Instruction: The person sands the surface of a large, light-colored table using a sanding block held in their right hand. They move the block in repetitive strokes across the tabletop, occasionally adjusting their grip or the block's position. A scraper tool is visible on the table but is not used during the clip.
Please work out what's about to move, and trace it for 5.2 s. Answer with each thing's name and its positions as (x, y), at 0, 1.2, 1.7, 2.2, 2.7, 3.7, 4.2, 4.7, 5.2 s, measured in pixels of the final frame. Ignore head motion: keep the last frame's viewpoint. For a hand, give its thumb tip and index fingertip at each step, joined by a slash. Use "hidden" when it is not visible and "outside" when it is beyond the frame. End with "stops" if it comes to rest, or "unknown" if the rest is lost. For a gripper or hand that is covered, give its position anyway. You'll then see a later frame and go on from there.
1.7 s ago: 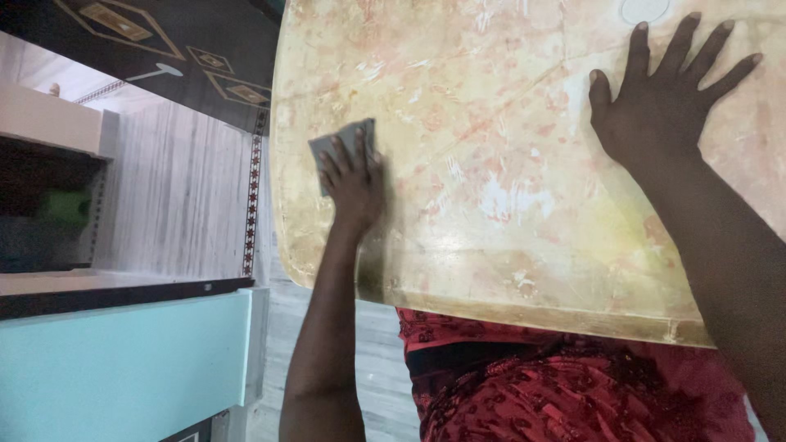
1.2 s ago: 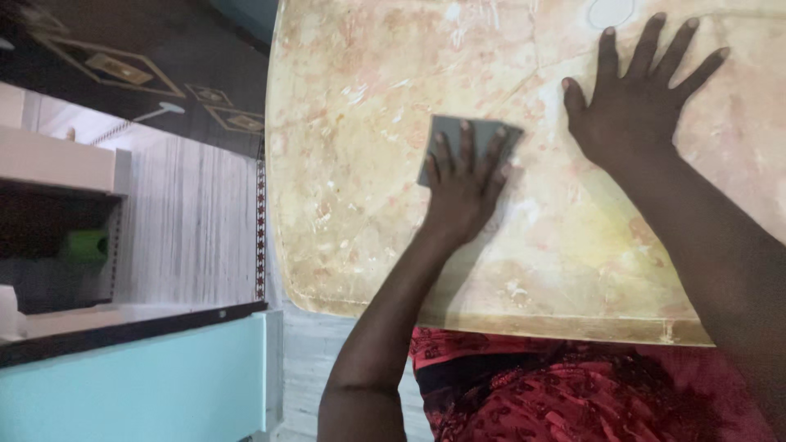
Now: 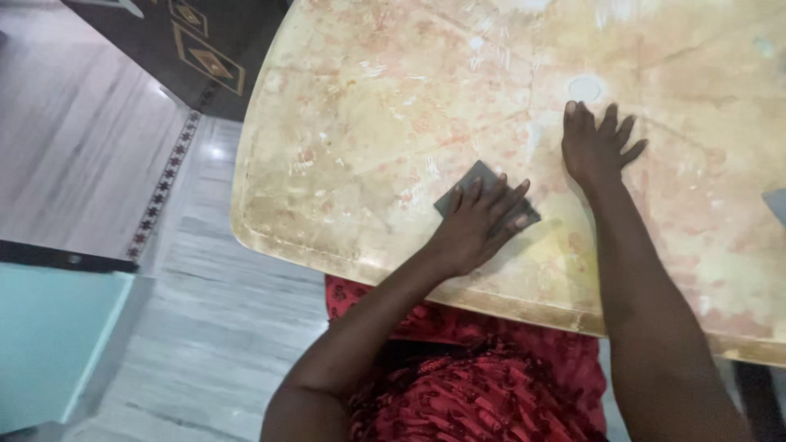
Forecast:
folded gray sandpaper pad: (486, 205) (382, 97) (722, 20) (406, 79) outside outside (575, 145) (365, 211) (377, 104)
left hand: (520, 224)/(520, 181) (352, 102)/(337, 92) (362, 106)/(341, 91) (362, 103)/(340, 88) (368, 101)/(344, 86) (362, 99)/(340, 85) (365, 90)/(342, 88) (401, 200)/(359, 164) (404, 117)/(368, 75)
right hand: (569, 115)/(583, 109) (376, 131)/(361, 103) (655, 17)/outside (387, 111)/(386, 89) (455, 8)/outside (725, 17)/outside (511, 163)/(549, 119) (419, 161)/(404, 144) (456, 115)/(470, 77)

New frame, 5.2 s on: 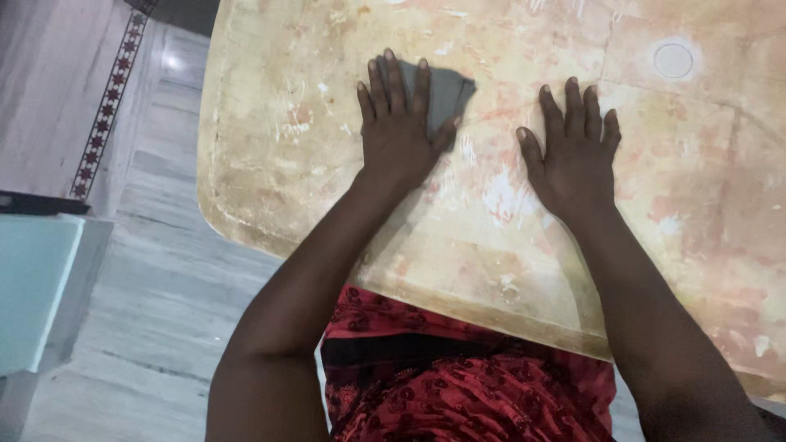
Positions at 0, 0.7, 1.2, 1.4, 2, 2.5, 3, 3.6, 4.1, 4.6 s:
folded gray sandpaper pad: (424, 101) outside outside (329, 31) (393, 198) (572, 273) (722, 191) (484, 132) (781, 100) (777, 121)
left hand: (455, 122)/(420, 62) outside (362, 4)/outside (331, 41)/(295, 9) (408, 208)/(365, 170) (501, 212)/(516, 168) (443, 125)/(416, 82) (426, 109)/(406, 86) (428, 115)/(404, 85) (434, 118)/(406, 82)
right hand: (522, 136)/(547, 92) (519, 130)/(541, 87) (535, 134)/(560, 92) (538, 132)/(563, 94) (551, 130)/(578, 88) (509, 270)/(540, 190) (657, 187)/(723, 127) (439, 154)/(461, 98) (723, 82)/outside (716, 104)/outside

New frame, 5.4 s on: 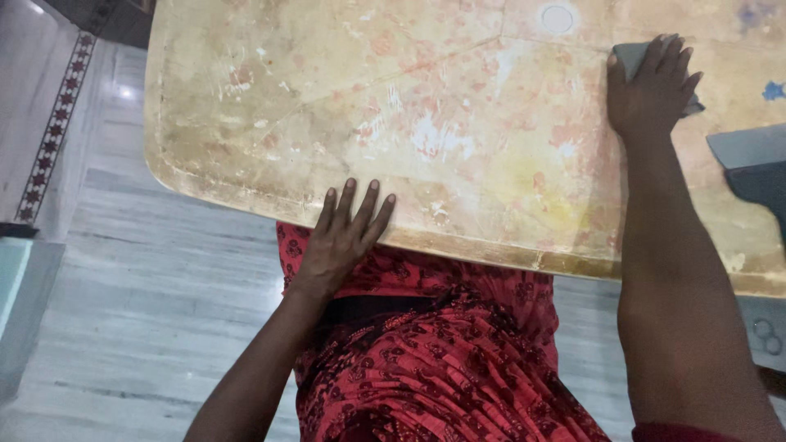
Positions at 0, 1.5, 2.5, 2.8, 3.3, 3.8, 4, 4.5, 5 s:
folded gray sandpaper pad: (657, 80) (546, 22) outside (730, 34) outside outside outside (455, 71) (648, 47)
left hand: (345, 223)/(391, 196) (366, 20)/outside (362, 15)/outside (359, 15)/outside (361, 11)/outside (360, 14)/outside (358, 10)/outside (370, 9)/outside (336, 62)/(323, 29)
right hand: (612, 63)/(665, 38) (518, 28)/outside outside outside outside outside outside (418, 117)/(436, 65) (610, 52)/(628, 44)

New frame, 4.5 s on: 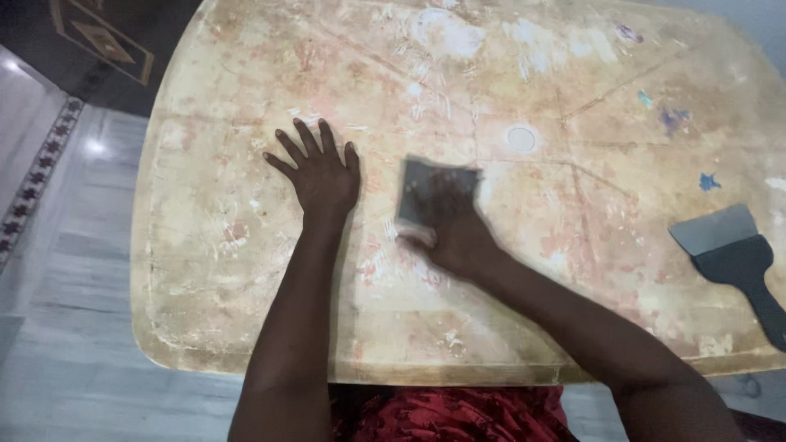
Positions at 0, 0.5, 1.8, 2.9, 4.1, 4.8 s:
folded gray sandpaper pad: (437, 196) (610, 155) (395, 76) (368, 294) (412, 187) (443, 124)
left hand: (351, 147)/(320, 121) (321, 198)/(305, 166) (421, 97)/(411, 64) (430, 339)/(380, 279) (474, 235)/(426, 175) (485, 161)/(462, 121)
right hand: (406, 242)/(419, 190) (577, 162)/(591, 150) (486, 177)/(500, 146) (506, 169)/(512, 140) (493, 175)/(505, 147) (513, 161)/(521, 137)

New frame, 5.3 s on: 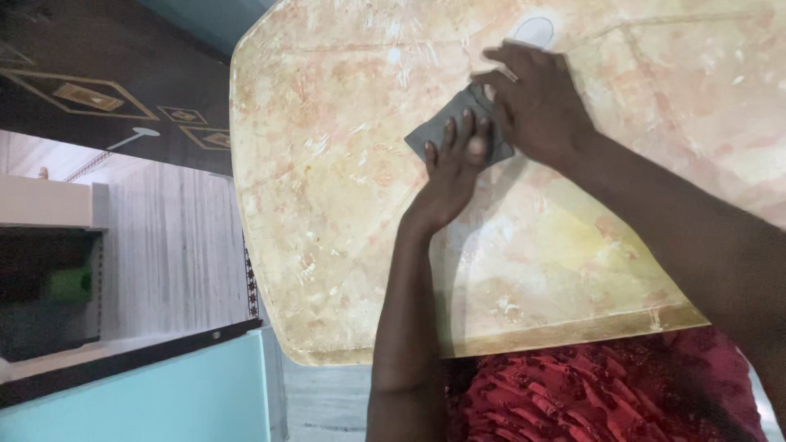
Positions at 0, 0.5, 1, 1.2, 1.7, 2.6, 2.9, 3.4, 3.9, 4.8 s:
folded gray sandpaper pad: (459, 135) (595, 6) (463, 110) (629, 36) (468, 130) outside outside (432, 197) (450, 175) (536, 9)
left hand: (479, 144)/(474, 117) (403, 131)/(397, 119) (387, 124)/(387, 110) (392, 124)/(392, 113) (386, 130)/(379, 113) (395, 129)/(373, 107) (398, 127)/(378, 108) (387, 130)/(370, 110) (392, 129)/(373, 110) (387, 135)/(371, 117)
right hand: (501, 101)/(482, 78) (508, 45)/outside (437, 165)/(443, 118) (520, 58)/(592, 8) (448, 165)/(459, 124) outside outside (406, 184)/(423, 159) (436, 166)/(427, 117) (513, 44)/outside

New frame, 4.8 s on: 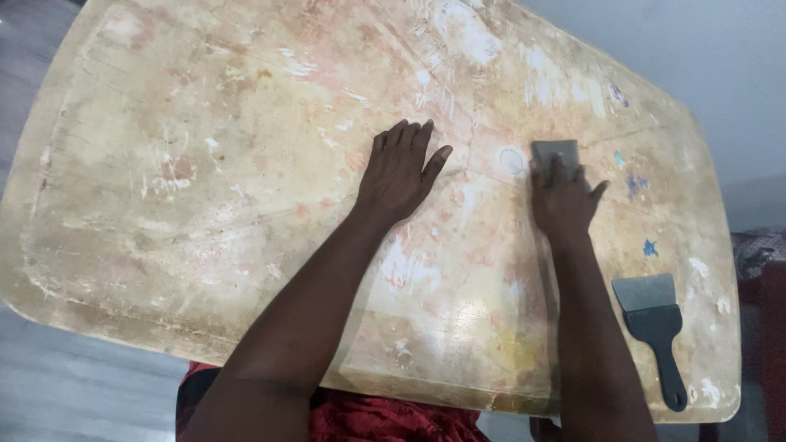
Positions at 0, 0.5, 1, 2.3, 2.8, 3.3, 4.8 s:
folded gray sandpaper pad: (555, 166) (489, 108) (483, 207) (586, 217) (448, 174) (455, 175) (405, 118)
left hand: (445, 153)/(426, 123) (455, 152)/(432, 106) (442, 143)/(419, 102) (446, 147)/(426, 110) (446, 154)/(440, 110) (471, 221)/(475, 165) (428, 157)/(415, 101)
right hand: (531, 172)/(556, 153) (457, 116)/(472, 97) (455, 245)/(462, 207) (551, 190)/(586, 200) (462, 187)/(451, 167) (497, 168)/(513, 147) (500, 174)/(515, 157)

